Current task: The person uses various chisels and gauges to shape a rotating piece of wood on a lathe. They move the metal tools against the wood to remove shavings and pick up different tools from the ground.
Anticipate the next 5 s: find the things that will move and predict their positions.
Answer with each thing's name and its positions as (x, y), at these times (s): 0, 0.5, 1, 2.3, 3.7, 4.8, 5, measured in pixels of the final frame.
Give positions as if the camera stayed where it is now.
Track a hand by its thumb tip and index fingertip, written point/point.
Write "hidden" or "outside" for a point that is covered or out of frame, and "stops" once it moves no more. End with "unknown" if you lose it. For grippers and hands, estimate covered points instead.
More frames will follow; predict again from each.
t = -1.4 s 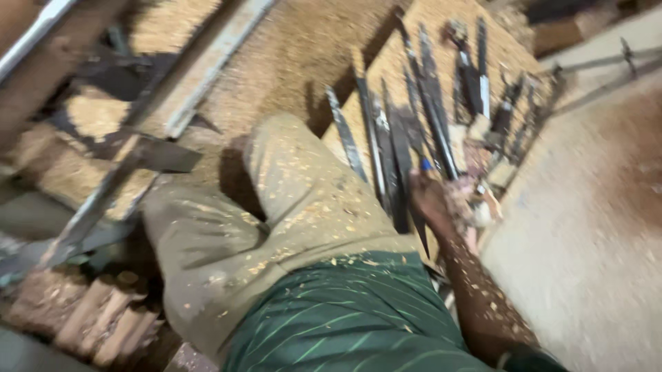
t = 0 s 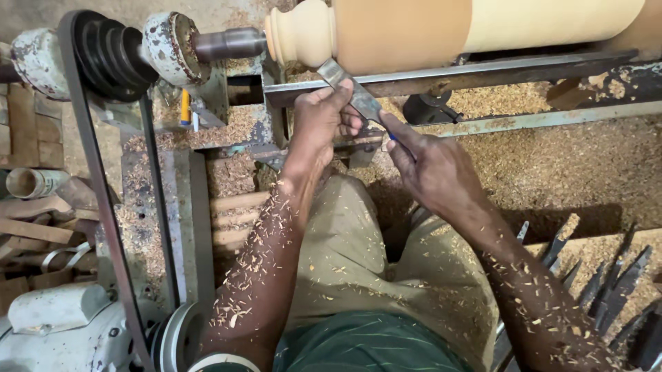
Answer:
flat chisel with blue collar and wooden handle: (379, 120) (373, 117) (370, 117) (551, 339) (539, 362) stops
long dark pointed steel turning tool: (525, 329) (525, 329) (525, 329) (525, 329) (435, 150) (262, 181) (264, 180)
left hand: (349, 84)/(356, 97) (346, 83)/(352, 97) (343, 85)/(349, 98) (357, 140)/(355, 142) (435, 89)/(466, 89) (319, 81)/(321, 106) (318, 82)/(322, 106)
right hand: (390, 146)/(386, 117) (386, 146)/(383, 117) (381, 147)/(379, 115) (531, 340)/(546, 341) (430, 218)/(426, 193) (256, 162)/(245, 166) (257, 161)/(245, 167)

